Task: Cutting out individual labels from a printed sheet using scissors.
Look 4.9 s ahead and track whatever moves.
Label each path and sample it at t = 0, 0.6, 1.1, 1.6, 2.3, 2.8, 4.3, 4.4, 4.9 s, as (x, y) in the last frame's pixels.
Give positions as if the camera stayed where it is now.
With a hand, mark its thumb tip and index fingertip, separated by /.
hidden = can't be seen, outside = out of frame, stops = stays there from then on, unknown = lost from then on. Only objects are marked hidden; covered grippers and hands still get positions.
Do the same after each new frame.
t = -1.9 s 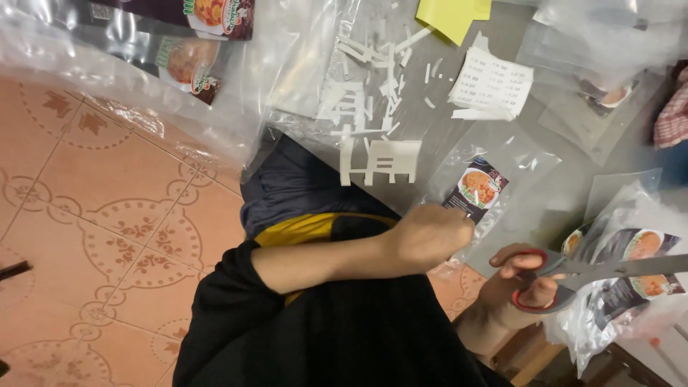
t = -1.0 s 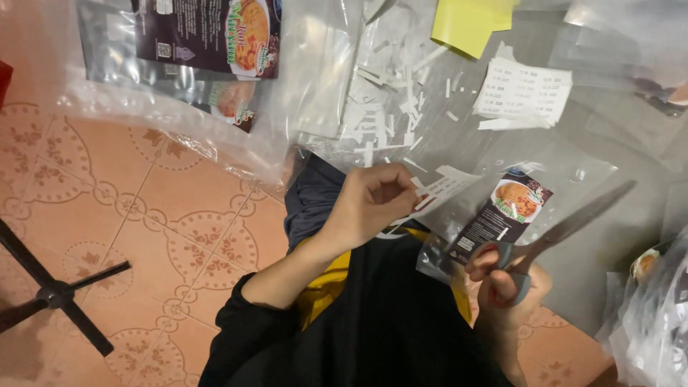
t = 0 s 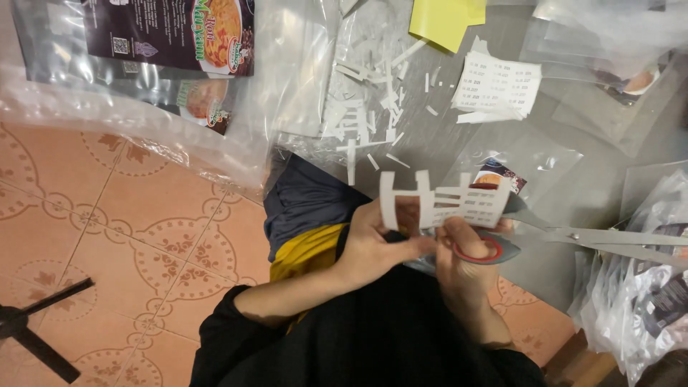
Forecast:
grey and red scissors: (557, 236) (428, 236) (433, 233) (430, 234) (435, 226) (521, 229) (427, 233) stops
partly cut printed label sheet: (457, 202) (432, 182) (438, 181) (442, 183) (400, 120) stops
H-shaped white paper offcut: hidden hidden hidden hidden (354, 161) (404, 187) (412, 155) stops
left hand: (433, 249)/(429, 205) (402, 195)/(403, 185) (397, 198)/(392, 197) (396, 200)/(387, 205) (386, 175)/(388, 167) (407, 229)/(400, 173) (396, 209)/(390, 211) stops
right hand: (453, 224)/(476, 209) (405, 298)/(408, 265) (399, 288)/(414, 277) (394, 292)/(411, 282) (410, 280)/(404, 268) (419, 240)/(437, 211) (419, 307)/(408, 270) (416, 306)/(407, 269) (413, 304)/(411, 272)

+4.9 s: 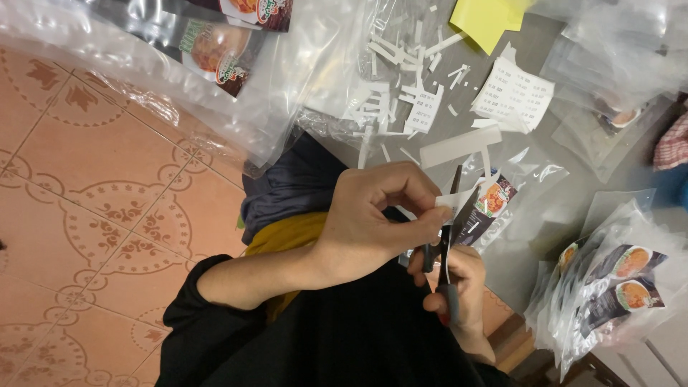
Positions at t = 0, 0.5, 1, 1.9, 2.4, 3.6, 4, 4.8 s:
grey and red scissors: (447, 234) (449, 236) (447, 252) (435, 239) (433, 235) (434, 234) (435, 229) (441, 234)
H-shaped white paper offcut: (469, 155) (465, 155) (475, 152) (464, 195) (437, 179) (444, 178) hidden hidden
tiny white label: hidden hidden hidden (406, 192) (400, 187) (419, 188) (430, 205) (436, 208)
left hand: (443, 213)/(432, 214) (448, 216)/(432, 217) (458, 236)/(437, 222) (410, 199)/(404, 186) (406, 195)/(402, 184) (415, 187)/(412, 185) (425, 207)/(416, 208) (429, 212)/(422, 211)
right hand: (435, 307)/(419, 270) (427, 298)/(423, 273) (427, 294)/(419, 267) (423, 304)/(425, 279) (420, 299)/(424, 279) (418, 299)/(420, 278) (431, 299)/(411, 268) (425, 299)/(417, 272)

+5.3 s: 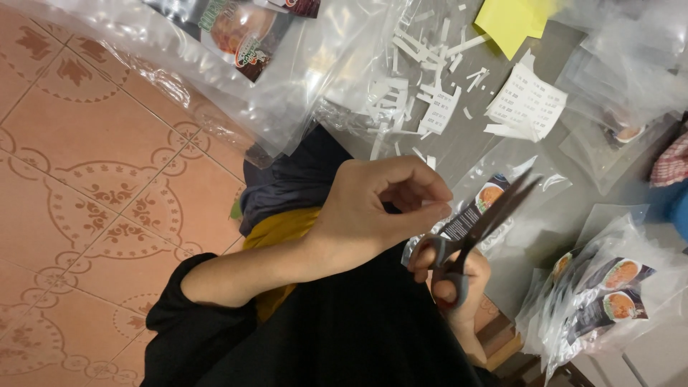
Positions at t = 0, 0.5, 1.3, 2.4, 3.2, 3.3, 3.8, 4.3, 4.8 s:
grey and red scissors: (473, 234) (553, 248) (443, 231) (447, 231) (457, 230) (455, 231) (437, 227) stops
tiny white label: (447, 204) (448, 249) (447, 207) (452, 205) (449, 196) (447, 193) (445, 190) (450, 198) (451, 200)
left hand: (445, 212)/(441, 204) (447, 251)/(452, 238) (443, 215)/(432, 211) (450, 211)/(441, 204) (446, 204)/(440, 200) (442, 200)/(437, 197) (443, 199)/(439, 183) (448, 204)/(443, 190) (447, 204)/(444, 191)
right hand: (449, 292)/(419, 263) (451, 257)/(472, 239) (437, 304)/(411, 257) (434, 299)/(419, 272) (445, 303)/(408, 255) (445, 305)/(408, 253) (430, 301)/(405, 259) (436, 294)/(409, 261) (436, 297)/(408, 264)

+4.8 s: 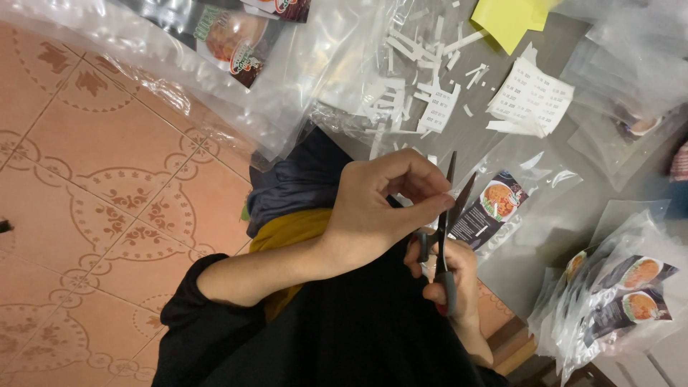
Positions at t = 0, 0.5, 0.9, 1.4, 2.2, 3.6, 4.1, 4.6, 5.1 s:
grey and red scissors: (443, 228) (459, 243) (462, 262) (451, 271) (458, 269) (445, 241) (443, 241) (441, 240) (438, 238)
tiny white label: (449, 197) (473, 213) (482, 242) (487, 250) (491, 242) (459, 212) (457, 210) (455, 210) (450, 210)
left hand: (446, 201)/(443, 188) (468, 215)/(469, 204) (480, 238)/(479, 232) (485, 244)/(485, 238) (486, 237)/(486, 230) (454, 210)/(452, 203) (452, 208)/(447, 201) (452, 206)/(438, 199) (447, 202)/(430, 199)
right hand: (437, 295)/(413, 263) (448, 306)/(430, 280) (448, 307)/(433, 299) (434, 306)/(421, 304) (453, 313)/(426, 296) (434, 301)/(421, 283) (428, 298)/(421, 280) (415, 294)/(423, 281) (417, 289)/(413, 276)

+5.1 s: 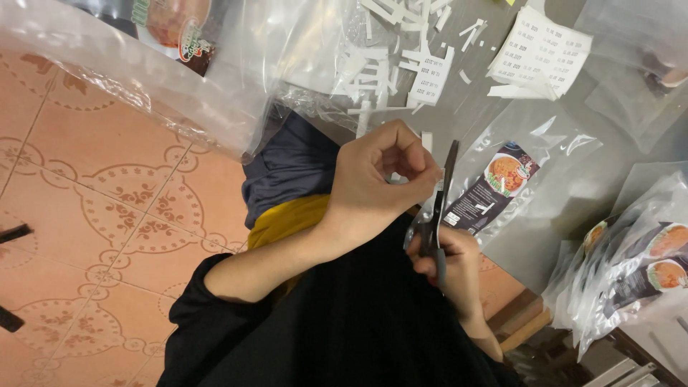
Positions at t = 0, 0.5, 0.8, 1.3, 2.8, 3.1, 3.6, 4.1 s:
grey and red scissors: (439, 210) (507, 211) (628, 267) (647, 309) (624, 264) (629, 241) (450, 223) (452, 213)
partly cut printed label sheet: (430, 76) (430, 76) (430, 76) (430, 76) (499, 213) (470, 184) (450, 169) (444, 169)
tiny white label: (440, 181) (434, 191) (478, 225) hidden hidden hidden hidden hidden
left hand: (437, 172)/(416, 170) (428, 182)/(409, 181) (496, 229)/(497, 222) (504, 182)/(531, 178) (503, 242)/(545, 215) (470, 206)/(468, 193) (441, 180)/(422, 181) (437, 180)/(418, 181)
right hand: (416, 266)/(416, 251) (458, 259)/(444, 222) (578, 272)/(559, 248) (585, 303)/(582, 286) (500, 224)/(533, 225) (492, 216)/(520, 201) (422, 292)/(411, 240) (432, 284)/(412, 242)

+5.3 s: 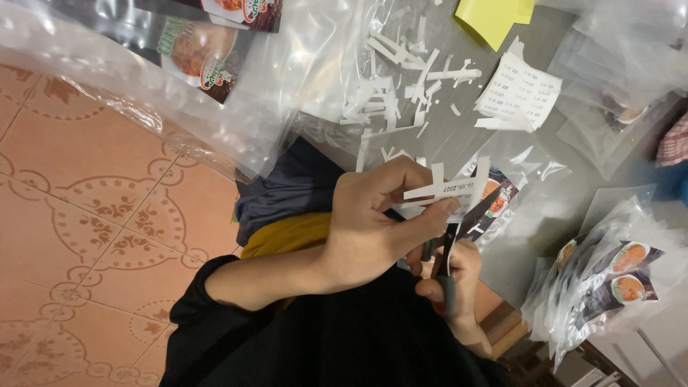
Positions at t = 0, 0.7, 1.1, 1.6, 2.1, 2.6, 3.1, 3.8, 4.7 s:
grey and red scissors: (453, 236) (454, 244) (454, 244) (445, 238) (432, 240) (437, 242) (438, 241) (442, 239) (445, 248)
partly cut printed label sheet: (454, 192) (459, 203) (459, 202) (454, 192) (438, 198) (446, 208) (446, 209) (449, 211) (442, 212)
left hand: (447, 207)/(429, 203) (449, 219)/(426, 216) (448, 217)/(430, 213) (442, 219)/(442, 202) (417, 202)/(409, 195) (423, 218)/(413, 210) (425, 218)/(413, 209) (423, 219)/(413, 209) (430, 217)/(420, 208)
right hand: (425, 290)/(418, 264) (421, 295)/(422, 272) (417, 290)/(422, 271) (414, 279)/(412, 264) (406, 294)/(411, 279) (421, 301)/(404, 269) (423, 298)/(410, 268) (420, 295)/(411, 268) (414, 286)/(412, 261)

